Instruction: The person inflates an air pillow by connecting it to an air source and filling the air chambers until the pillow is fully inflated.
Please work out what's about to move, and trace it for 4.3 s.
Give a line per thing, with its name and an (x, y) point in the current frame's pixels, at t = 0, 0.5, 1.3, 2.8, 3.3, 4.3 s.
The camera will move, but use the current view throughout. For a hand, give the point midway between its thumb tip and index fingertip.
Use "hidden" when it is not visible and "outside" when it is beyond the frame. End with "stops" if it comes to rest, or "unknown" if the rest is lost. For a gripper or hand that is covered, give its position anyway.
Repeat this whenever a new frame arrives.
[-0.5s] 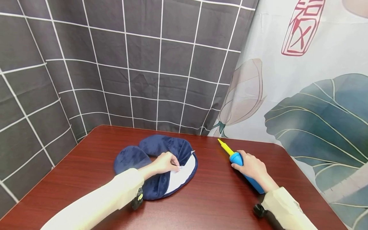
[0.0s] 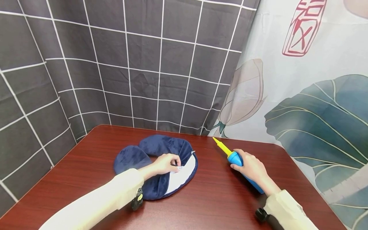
blue hand pump with yellow nozzle: (241, 165) (238, 166) (232, 167) (223, 176) stops
right hand: (236, 158) (232, 160) (227, 165) (215, 178) stops

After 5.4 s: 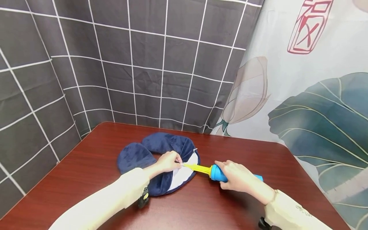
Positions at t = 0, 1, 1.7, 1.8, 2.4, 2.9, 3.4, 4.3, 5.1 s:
blue hand pump with yellow nozzle: (223, 174) (218, 170) (218, 170) (218, 169) (219, 170) (232, 173) (249, 174) (247, 171) (223, 168)
left hand: (183, 167) (177, 162) (200, 160) (202, 162) (205, 166) stops
right hand: (221, 174) (218, 173) (218, 172) (218, 173) (219, 174) (232, 176) (251, 178) (249, 176) (223, 171)

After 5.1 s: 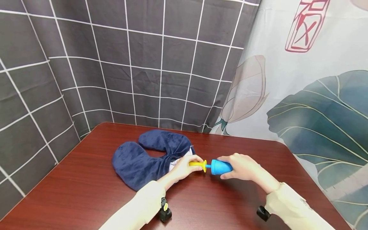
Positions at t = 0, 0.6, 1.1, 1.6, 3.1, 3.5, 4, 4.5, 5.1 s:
blue hand pump with yellow nozzle: (223, 167) (221, 171) (238, 172) (256, 174) (224, 168) (219, 168) (230, 170) (248, 172) (252, 173)
right hand: (222, 170) (225, 173) (248, 173) (270, 175) (231, 169) (225, 169) (240, 171) (261, 173) (265, 174)

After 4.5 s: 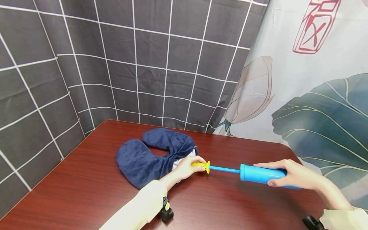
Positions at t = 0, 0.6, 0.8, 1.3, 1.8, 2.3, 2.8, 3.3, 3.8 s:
blue hand pump with yellow nozzle: (251, 174) (256, 175) (251, 174) (238, 170) (226, 168) (226, 169) (242, 173) (257, 175) (259, 176)
right hand: (265, 175) (269, 176) (263, 175) (247, 171) (232, 169) (233, 170) (253, 174) (272, 176) (274, 176)

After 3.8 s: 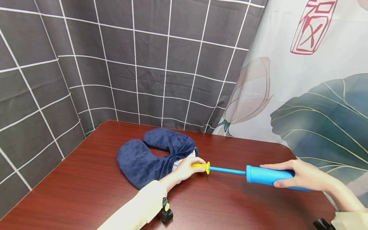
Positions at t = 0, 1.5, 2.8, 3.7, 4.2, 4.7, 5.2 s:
blue hand pump with yellow nozzle: (258, 175) (223, 168) (259, 172) (244, 170) (232, 167) (223, 167) (230, 167)
right hand: (272, 175) (228, 168) (275, 172) (255, 170) (239, 167) (228, 167) (238, 168)

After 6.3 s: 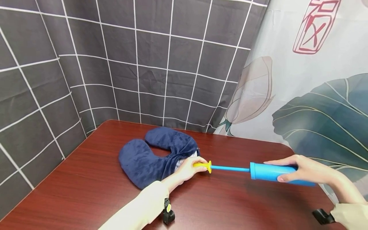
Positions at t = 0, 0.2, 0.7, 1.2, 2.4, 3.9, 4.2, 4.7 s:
blue hand pump with yellow nozzle: (261, 172) (256, 171) (245, 168) (232, 167) (234, 168) (253, 170) (247, 169) (236, 168)
right hand: (275, 171) (269, 171) (254, 168) (238, 166) (243, 171) (266, 171) (258, 171) (245, 170)

